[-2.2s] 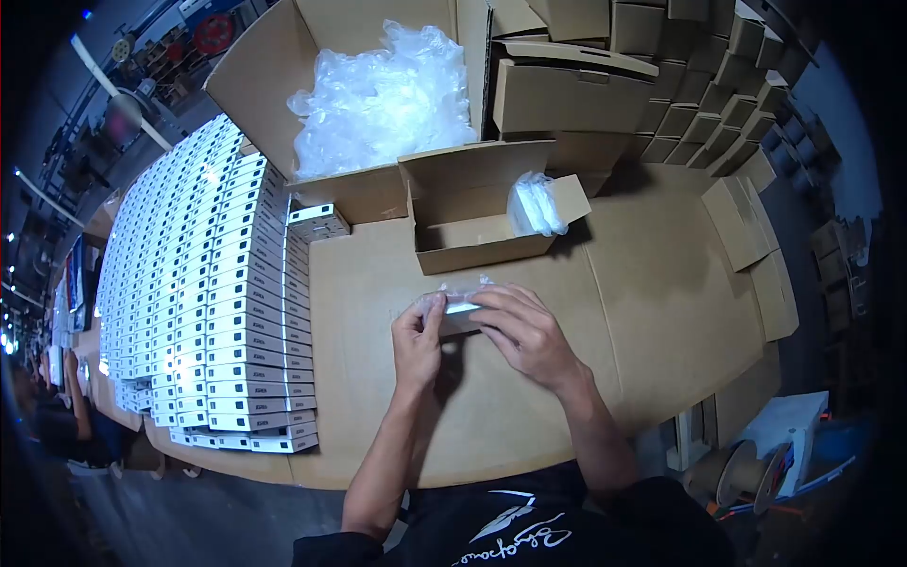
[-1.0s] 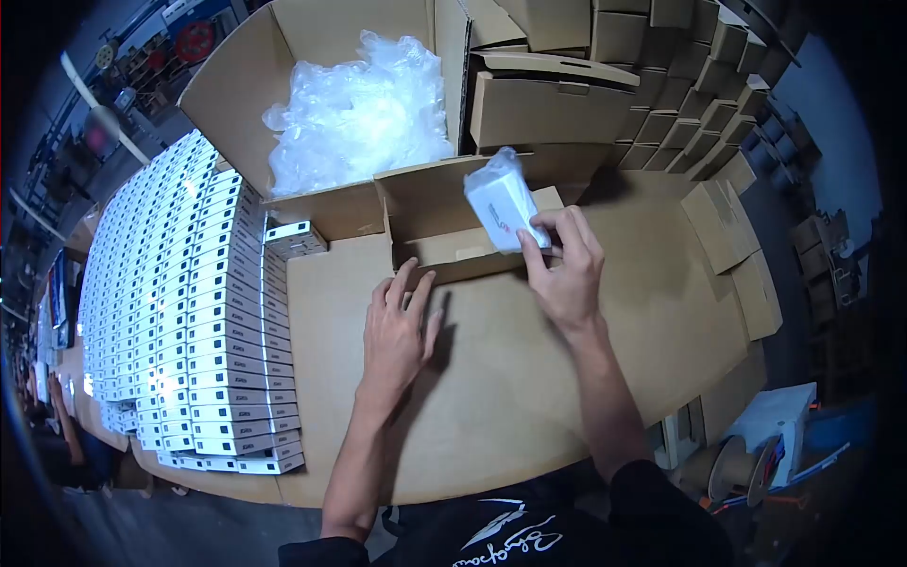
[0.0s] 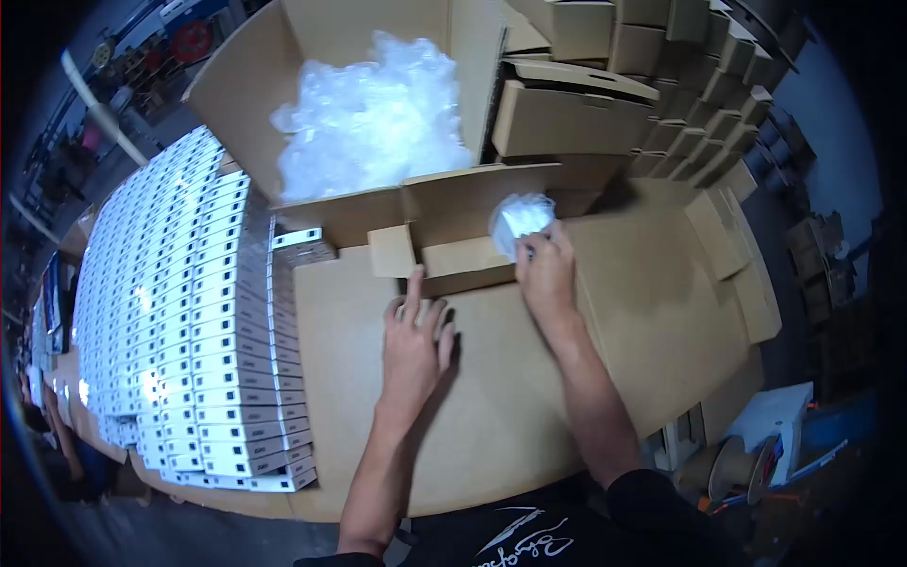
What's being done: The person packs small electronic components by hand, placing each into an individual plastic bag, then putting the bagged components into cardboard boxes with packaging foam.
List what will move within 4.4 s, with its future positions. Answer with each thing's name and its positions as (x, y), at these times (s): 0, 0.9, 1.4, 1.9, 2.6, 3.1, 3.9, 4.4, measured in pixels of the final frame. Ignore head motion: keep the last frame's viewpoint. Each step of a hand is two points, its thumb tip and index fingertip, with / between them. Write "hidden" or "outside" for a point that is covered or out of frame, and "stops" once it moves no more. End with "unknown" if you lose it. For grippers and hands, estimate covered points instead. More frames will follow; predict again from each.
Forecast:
white square device with logo: (303, 247) (312, 269) (390, 255) (407, 109) (374, 65) (509, 281) (518, 365) (515, 336)
clear plastic bag: hidden hidden hidden (327, 126) (319, 90) (456, 339) (472, 375) (477, 345)
left hand: (447, 329)/(443, 304) (311, 281)/(304, 263) (328, 286)/(311, 282) (324, 121)/(319, 122) (294, 103)/(299, 93) (464, 330)/(461, 306) (420, 347)/(409, 324) (478, 351)/(469, 331)
right hand: (521, 245)/(526, 240) (346, 315)/(355, 256) (397, 258)/(377, 249) (397, 133)/(381, 118) (356, 81)/(365, 86) (491, 332)/(490, 308) (522, 389)/(521, 379) (497, 369)/(503, 350)

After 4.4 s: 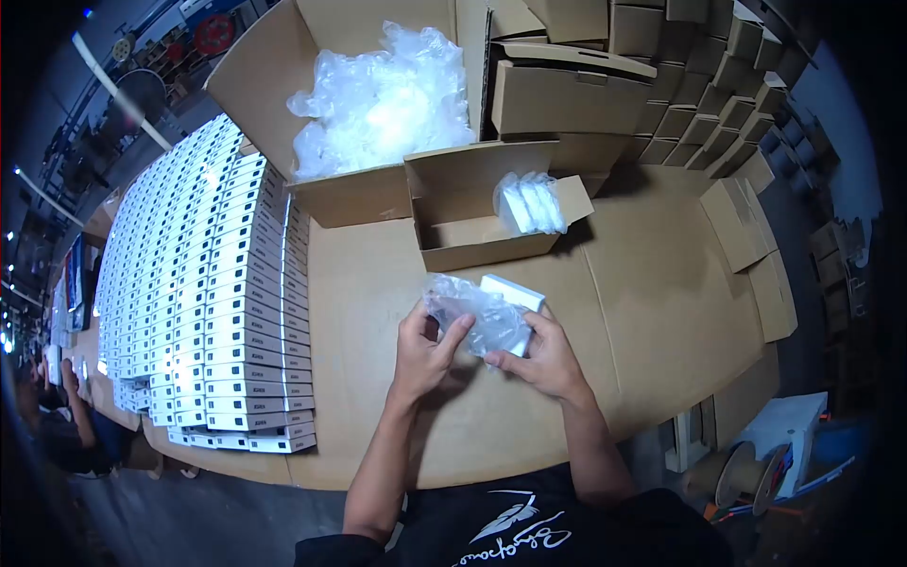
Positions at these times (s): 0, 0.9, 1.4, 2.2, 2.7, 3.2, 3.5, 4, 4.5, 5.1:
white square device with logo: (510, 309) (508, 293) (566, 281) (507, 290) (472, 302) (456, 300) (466, 308) (477, 314) (466, 324) (456, 309)
clear plastic bag: (472, 315) (462, 317) (460, 329) (469, 333) (477, 343) (459, 329) (465, 326) (471, 312) (461, 321) (452, 305)
left hand: (471, 320)/(464, 301) (421, 310)/(432, 298) (475, 344)/(452, 308) (477, 345)/(471, 327) (454, 333)/(460, 317) (418, 315)/(433, 300) (418, 315)/(435, 296) (425, 318)/(432, 285) (455, 325)/(446, 296) (432, 294)/(445, 298)
right hand: (491, 340)/(499, 323) (497, 325)/(504, 314) (519, 341)/(553, 302) (524, 339)/(504, 302) (505, 333)/(462, 301) (489, 320)/(485, 300) (508, 305)/(493, 290) (521, 301)/(504, 286) (482, 325)/(481, 307) (482, 332)/(479, 320)

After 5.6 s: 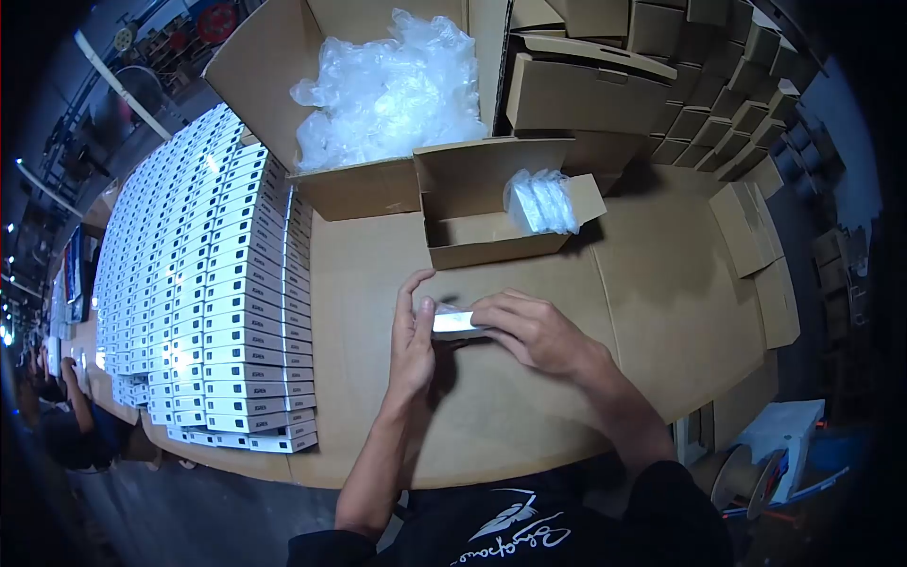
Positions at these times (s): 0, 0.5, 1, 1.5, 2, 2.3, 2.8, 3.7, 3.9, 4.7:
white square device with logo: (462, 325) (489, 270) (520, 201) (515, 209) stops
clear plastic bag: (458, 320) (483, 265) (517, 194) (511, 206) stops
white square device with logo: (282, 420) (282, 420) (282, 420) (282, 420) (282, 420) (255, 403) (279, 445) (448, 179) (457, 105) (479, 282)
clear plastic bag: hidden hidden hidden hidden hidden hidden hidden hidden (325, 87) (444, 334)
left hand: (435, 299)/(441, 285) (460, 284)/(453, 254) (462, 285)/(469, 238) (466, 279)/(465, 236) (276, 455)/(249, 436) (251, 448)/(230, 431) (258, 493)/(245, 487) (348, 101)/(317, 91) (349, 66)/(330, 66) (382, 295)/(389, 287)
right hand: (489, 335)/(481, 321) (522, 283)/(522, 263) (530, 222)/(538, 214) (524, 226)/(532, 222) (309, 422)/(267, 401) (280, 409)/(227, 405) (287, 401)/(231, 398) (452, 198)/(416, 199) (437, 129)/(417, 117) (467, 324)/(480, 338)

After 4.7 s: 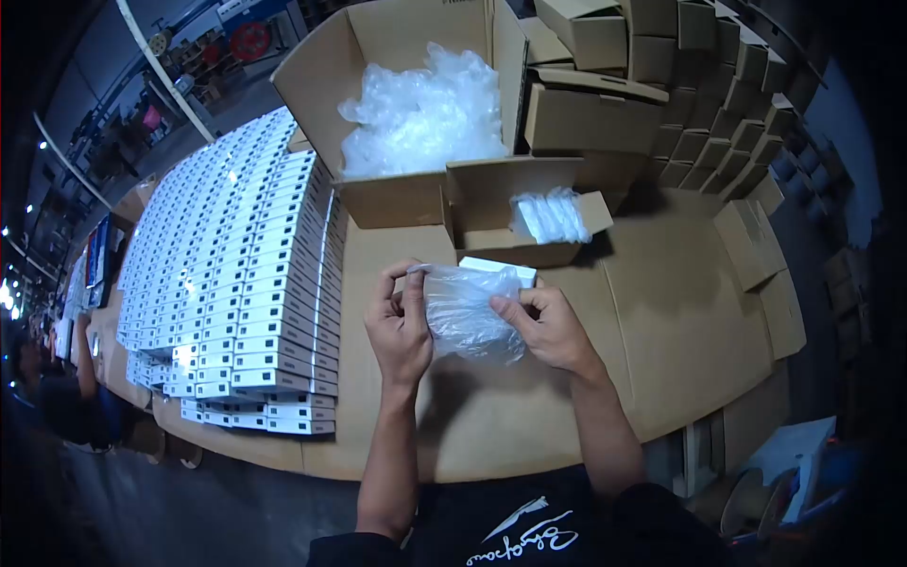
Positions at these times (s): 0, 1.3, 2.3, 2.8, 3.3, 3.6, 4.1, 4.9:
white square device with logo: (499, 282) (524, 311) (547, 310) (568, 280) (511, 287) (535, 288) (521, 291) (520, 313)
clear plastic bag: (469, 312) (479, 340) (492, 324) (495, 328) (491, 336) (492, 334) (496, 340) (497, 346)
left hand: (418, 272)/(424, 267) (462, 331)/(441, 305) (423, 281)/(419, 263) (502, 343)/(482, 313) (499, 343)/(481, 314) (494, 344)/(477, 319) (494, 348)/(482, 324) (499, 351)/(485, 326)
right hand: (489, 305)/(500, 323) (505, 338)/(510, 336) (520, 339)/(534, 341) (578, 290)/(563, 274) (525, 291)/(550, 266) (551, 282)/(575, 265) (551, 280)/(570, 270) (536, 301)/(551, 284)

